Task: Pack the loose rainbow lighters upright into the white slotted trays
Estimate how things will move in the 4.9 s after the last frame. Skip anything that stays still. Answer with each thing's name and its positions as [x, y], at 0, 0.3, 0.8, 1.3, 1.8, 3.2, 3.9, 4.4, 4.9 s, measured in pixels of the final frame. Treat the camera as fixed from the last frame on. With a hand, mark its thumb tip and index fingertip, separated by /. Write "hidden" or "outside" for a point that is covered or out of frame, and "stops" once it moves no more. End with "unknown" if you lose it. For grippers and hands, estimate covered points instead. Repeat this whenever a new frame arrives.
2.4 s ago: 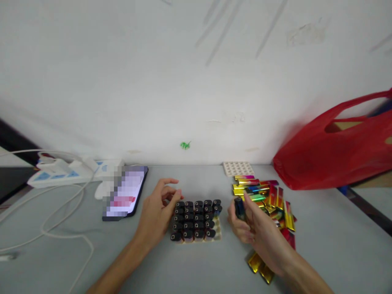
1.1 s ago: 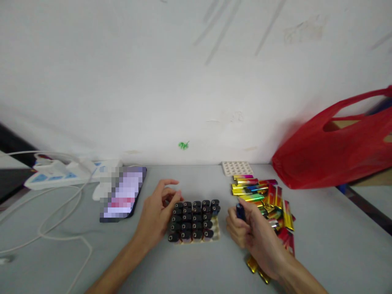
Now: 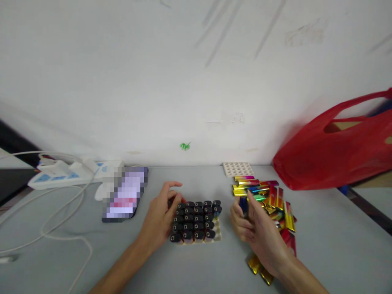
blue rainbow lighter: [243, 205] [238, 211] [223, 222] [222, 219] [218, 217] stops
blue rainbow lighter: [252, 189] [252, 189] [252, 189] [252, 189] [252, 191] [235, 212] [234, 217] stops
left hand: [184, 192]/[183, 188] [182, 192]/[184, 186] [180, 190]/[177, 180] [179, 189]/[172, 177] [179, 189]/[174, 178] stops
right hand: [242, 194]/[240, 217] [237, 203]/[228, 204] [221, 228]/[218, 222] [221, 225]/[216, 217] [261, 192]/[255, 186] [232, 206]/[234, 227] [230, 205]/[239, 233] [231, 207]/[242, 234] [233, 203]/[232, 228]

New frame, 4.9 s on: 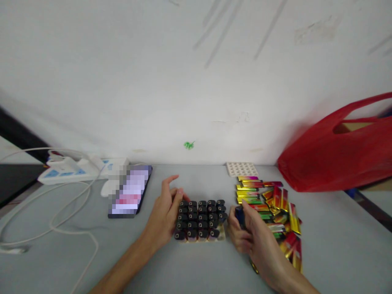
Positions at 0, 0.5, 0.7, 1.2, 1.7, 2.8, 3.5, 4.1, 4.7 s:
blue rainbow lighter: [239, 216] [229, 234] [225, 232] [224, 225] stops
blue rainbow lighter: hidden hidden hidden hidden [283, 220] [255, 177] [242, 201] [255, 202] [257, 202]
right hand: [237, 203]/[236, 228] [226, 232]/[221, 229] [222, 235]/[218, 230] [231, 224]/[230, 219] [283, 218]/[277, 218] [258, 177]/[253, 179] [245, 194]/[234, 207] [254, 189]/[260, 218] [256, 189]/[262, 217]

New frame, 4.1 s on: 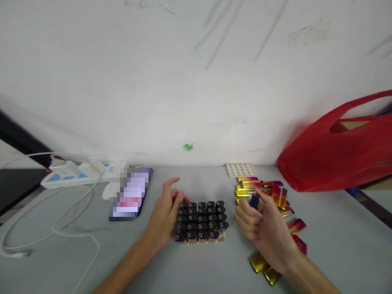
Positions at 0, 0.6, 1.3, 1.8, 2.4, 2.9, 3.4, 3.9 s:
blue rainbow lighter: [254, 203] [256, 202] [245, 201] [228, 235] [229, 235] [225, 234] [225, 234] [220, 196]
white tray filled with lighters: [200, 223] [200, 223] [200, 223] [200, 223] [200, 223] [200, 223] [201, 223] [204, 189]
left hand: [184, 189]/[182, 180] [185, 190]/[183, 181] [183, 187]/[191, 190] [181, 187]/[192, 193] [181, 187]/[192, 191] [181, 195]/[188, 181] [194, 250]/[199, 193] [198, 205]/[188, 173]
right hand: [253, 189]/[260, 218] [255, 190]/[261, 218] [248, 190]/[235, 201] [225, 241]/[221, 233] [224, 238]/[223, 237] [237, 205]/[232, 203] [244, 195]/[240, 195] [259, 174]/[262, 172]

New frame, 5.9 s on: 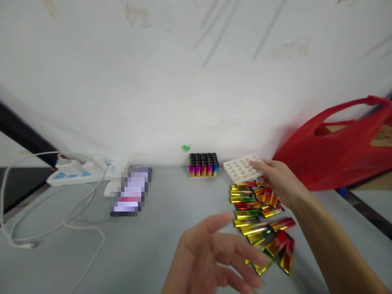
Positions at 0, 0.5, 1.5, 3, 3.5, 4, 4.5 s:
white slotted tray: [243, 168] [206, 211] [204, 223] [207, 225] [207, 224] [206, 224] [198, 231]
magenta rainbow lighter: [241, 178] [241, 178] [241, 178] [227, 191] [218, 199] [220, 198] [226, 187]
right hand: [246, 163]/[246, 168] [206, 205]/[212, 198] [240, 186]/[237, 179] [228, 193]/[217, 188] [220, 200]/[214, 198] [215, 198]/[213, 195] [221, 190]/[220, 194]

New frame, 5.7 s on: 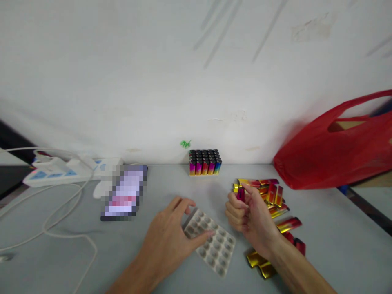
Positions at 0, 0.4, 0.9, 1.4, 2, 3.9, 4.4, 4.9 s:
magenta rainbow lighter: [241, 195] [241, 197] [221, 202] [207, 208] [205, 210] [201, 211] stops
red and gold rainbow lighter: hidden hidden hidden hidden hidden [247, 181] [243, 179] [235, 188]
left hand: [206, 231]/[197, 210] [204, 230]/[204, 213] [205, 230]/[206, 207] [207, 228]/[205, 212] [208, 228]/[205, 215] unknown
right hand: [238, 185]/[247, 209] [236, 189]/[247, 210] [224, 194]/[214, 203] [208, 211]/[204, 208] [206, 215]/[201, 210] [249, 185]/[240, 181] [241, 182]/[236, 175] [230, 183]/[231, 187]

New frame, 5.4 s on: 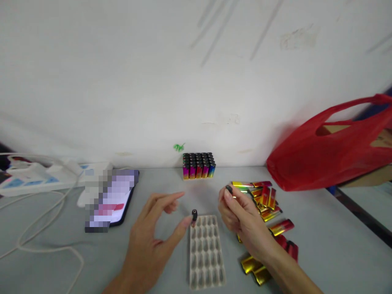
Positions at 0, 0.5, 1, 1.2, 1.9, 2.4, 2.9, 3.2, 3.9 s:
red and gold rainbow lighter: [230, 194] [225, 206] [222, 208] [222, 207] [229, 209] [229, 207] [229, 206] [223, 208] [203, 222]
left hand: [185, 215]/[183, 197] [194, 228]/[194, 195] [192, 224]/[195, 198] [192, 224]/[195, 198] [191, 224]/[195, 198] [191, 224]/[195, 198] [192, 224]/[197, 201] [192, 224]/[197, 205] [196, 227]/[197, 224]
right hand: [224, 190]/[221, 204] [224, 190]/[222, 218] [221, 193]/[220, 221] [223, 190]/[216, 212] [225, 197]/[233, 224] [228, 189]/[233, 220] [225, 196]/[233, 221] [220, 193]/[220, 217] [199, 218]/[197, 218]

